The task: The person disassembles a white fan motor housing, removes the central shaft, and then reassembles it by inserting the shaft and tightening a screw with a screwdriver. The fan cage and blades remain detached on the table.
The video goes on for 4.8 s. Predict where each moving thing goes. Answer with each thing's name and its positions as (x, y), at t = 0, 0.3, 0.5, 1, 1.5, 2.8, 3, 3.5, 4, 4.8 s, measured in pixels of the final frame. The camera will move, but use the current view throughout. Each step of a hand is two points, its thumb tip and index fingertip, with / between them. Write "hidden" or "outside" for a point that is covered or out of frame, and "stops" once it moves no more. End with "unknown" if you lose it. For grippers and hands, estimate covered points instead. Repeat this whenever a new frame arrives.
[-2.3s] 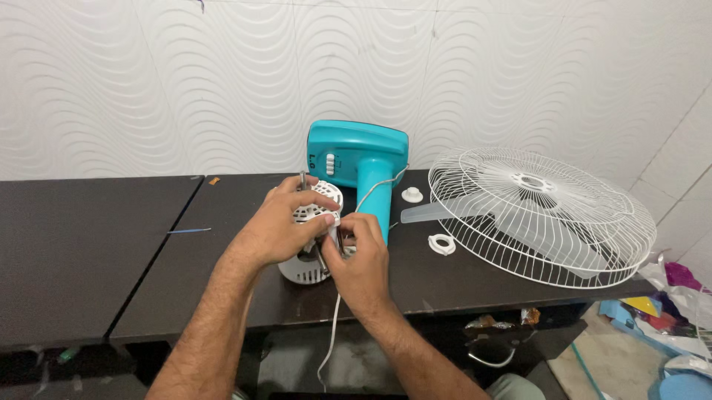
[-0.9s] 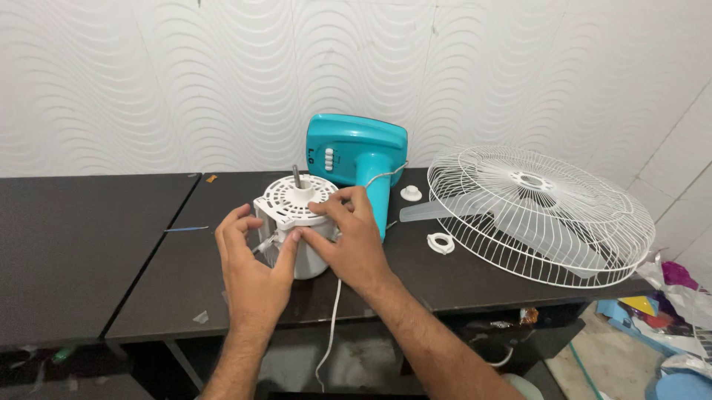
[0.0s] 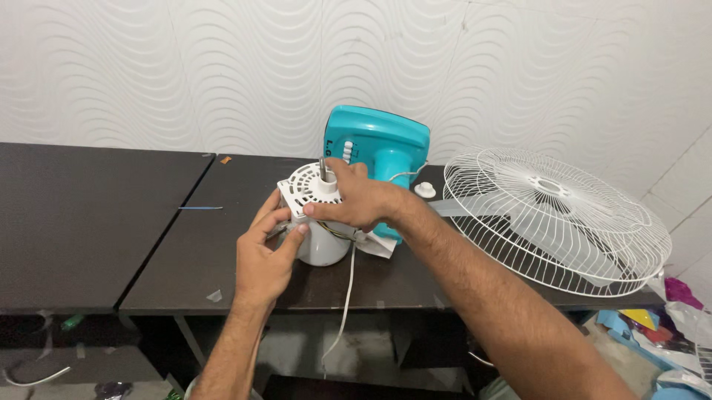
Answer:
white fan motor housing: (316, 217) (321, 204) (324, 203) (318, 195) (315, 197) (301, 211) stops
green screwdriver: hidden hidden hidden hidden hidden hidden hidden (393, 228) (389, 241) (323, 163)
left hand: (303, 228)/(302, 212) (306, 229)/(308, 221) (307, 223)/(309, 214) (302, 216)/(302, 202) (297, 221)/(299, 208) (296, 197)/(281, 179) (312, 217)/(301, 188) (309, 216)/(296, 187) (304, 220)/(295, 192) (307, 223)/(299, 193)
right hand: (304, 216)/(329, 161) (309, 222)/(335, 160) (312, 219)/(335, 165) (310, 200)/(329, 155) (299, 205)/(329, 154) (321, 204)/(319, 177) (319, 210)/(317, 179) (409, 229)/(398, 217) (399, 245)/(400, 231) (322, 154)/(315, 129)

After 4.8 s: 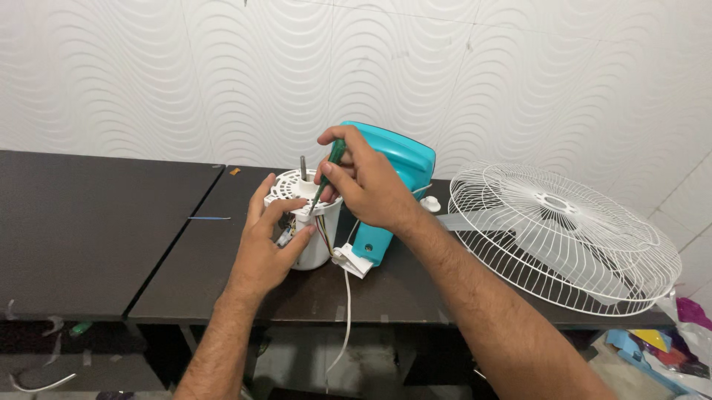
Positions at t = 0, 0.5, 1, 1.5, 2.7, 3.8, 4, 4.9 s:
green screwdriver: (327, 173) (319, 169) (314, 172) (342, 205) (323, 194) (334, 195) (328, 203) (346, 220)
left hand: (312, 232)/(305, 203) (312, 230)/(303, 202) (312, 231)/(306, 205) (308, 220)/(299, 198) (306, 222)/(299, 201) (308, 225)/(302, 203) (307, 223)/(299, 201) (300, 217)/(293, 201)
right hand: (327, 165)/(320, 141) (323, 163)/(306, 143) (316, 166)/(302, 158) (354, 201)/(354, 200) (334, 185)/(327, 188) (345, 180)/(336, 185) (348, 190)/(334, 195) (355, 223)/(341, 214)

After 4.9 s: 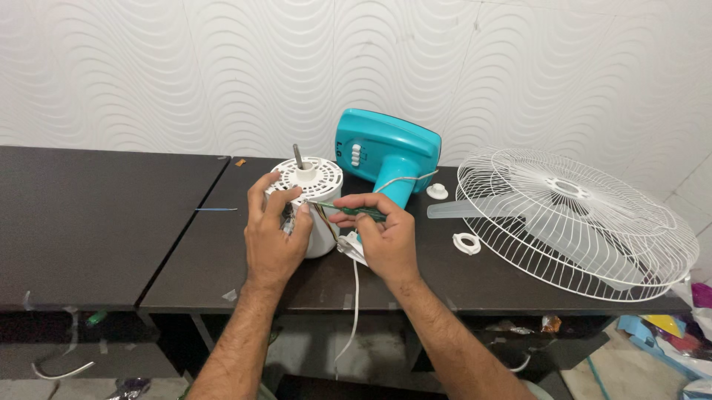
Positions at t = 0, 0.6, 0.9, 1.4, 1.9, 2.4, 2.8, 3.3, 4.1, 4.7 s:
green screwdriver: (349, 210) (368, 178) (345, 149) (335, 158) hidden hidden hidden hidden hidden hidden
left hand: (303, 208)/(296, 192) (306, 210)/(297, 193) (308, 211)/(300, 194) (312, 213)/(302, 195) (312, 209)/(304, 192) (312, 217)/(273, 183) (301, 195)/(300, 206) (298, 189)/(304, 199) (293, 187)/(305, 199) (327, 221)/(280, 185)
right hand: (359, 213)/(344, 204) (368, 175)/(364, 148) (352, 145)/(346, 133) (335, 147)/(318, 131) (317, 200)/(329, 198) (316, 201)/(329, 198) (317, 202)/(324, 191) (314, 201)/(325, 190) (316, 206)/(319, 197) (406, 219)/(408, 213)

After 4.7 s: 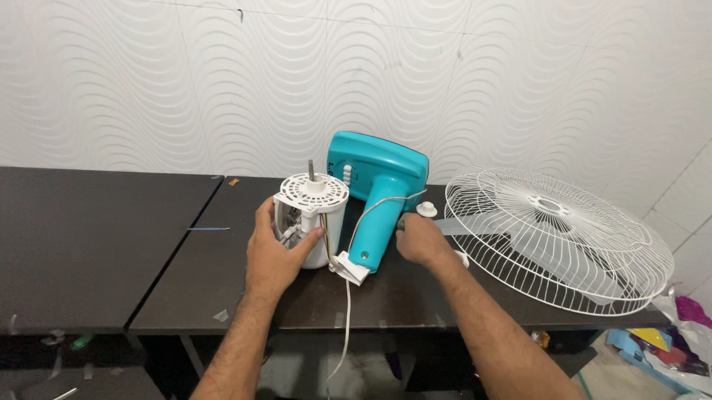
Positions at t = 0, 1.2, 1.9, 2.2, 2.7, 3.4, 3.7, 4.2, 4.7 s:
white fan motor housing: (311, 220) (310, 216) (248, 208) (227, 204) (234, 200) stops
teal fan base: (383, 181) (383, 181) (383, 181) (383, 181) (383, 181) (359, 155) (359, 134) (352, 146) (358, 148)
white wire fan cage with blades: (557, 240) (557, 240) (557, 240) (557, 240) (557, 240) (569, 234) (579, 231) (607, 194) (607, 194)
left hand: (320, 232)/(275, 197) (309, 240)/(274, 214) (255, 232)/(207, 217) (236, 226)/(187, 216) (214, 226)/(172, 195) (341, 202)/(313, 178) (339, 184)/(309, 162) (338, 195)/(310, 176) (343, 210)/(310, 180)
right hand: (397, 230)/(400, 224) (423, 253)/(425, 249) (356, 255)/(356, 227) (408, 242)/(408, 231) (439, 247)/(444, 247) (474, 228)/(458, 231) (484, 220)/(484, 217) (393, 220)/(392, 213) (394, 195)/(389, 186)

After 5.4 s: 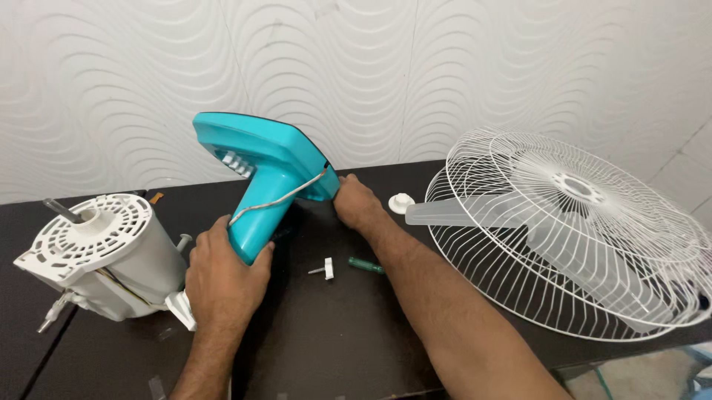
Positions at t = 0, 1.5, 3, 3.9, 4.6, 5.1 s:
white fan motor housing: (111, 258) (193, 236) (224, 263) (227, 272) (232, 268) (246, 278)
teal fan base: (270, 176) (312, 214) stops
left hand: (269, 246)/(223, 215) (215, 244)/(123, 210) (225, 232)/(223, 223) (225, 240)/(220, 237) (237, 239)/(233, 236) (261, 259)/(259, 255)
right hand: (338, 192)/(338, 188) (318, 202)/(314, 204) (263, 219)/(260, 231) (253, 210)/(240, 226) (271, 202)/(259, 221) (291, 260)/(286, 258)

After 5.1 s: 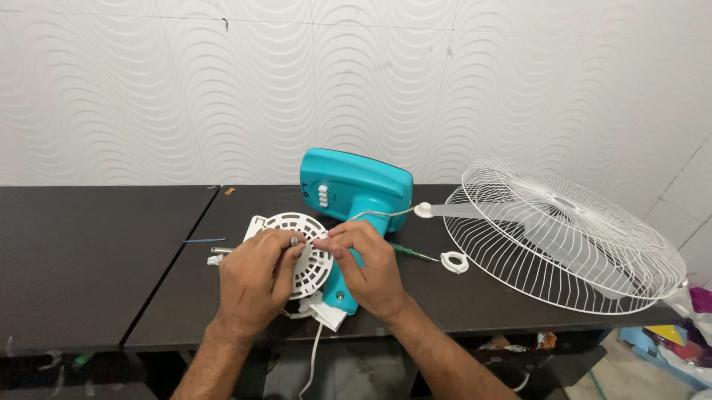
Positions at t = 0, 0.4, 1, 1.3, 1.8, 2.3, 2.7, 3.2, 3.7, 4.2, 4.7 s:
white fan motor housing: (291, 259) (291, 259) (293, 257) (292, 257) (295, 256) (291, 255) (295, 253) (297, 249) (302, 247) (304, 249) (298, 245)
left hand: (300, 241)/(297, 238) (292, 241)/(292, 237) (292, 246)/(298, 237) (293, 245)/(300, 235) (295, 250)/(304, 239) (291, 248)/(301, 240) (299, 240)/(308, 236) (304, 242)/(311, 239) (309, 238)/(314, 234) (307, 249)/(316, 240) (298, 244)/(310, 238)
right hand: (329, 244)/(322, 242) (328, 258)/(319, 251) (330, 248)/(325, 247) (329, 247)/(326, 245) (328, 241)/(327, 241) (324, 234)/(324, 237) (328, 234)/(326, 234) (329, 223)/(329, 224) (353, 213)/(352, 226) (328, 226)/(327, 223) (328, 216)/(326, 221)

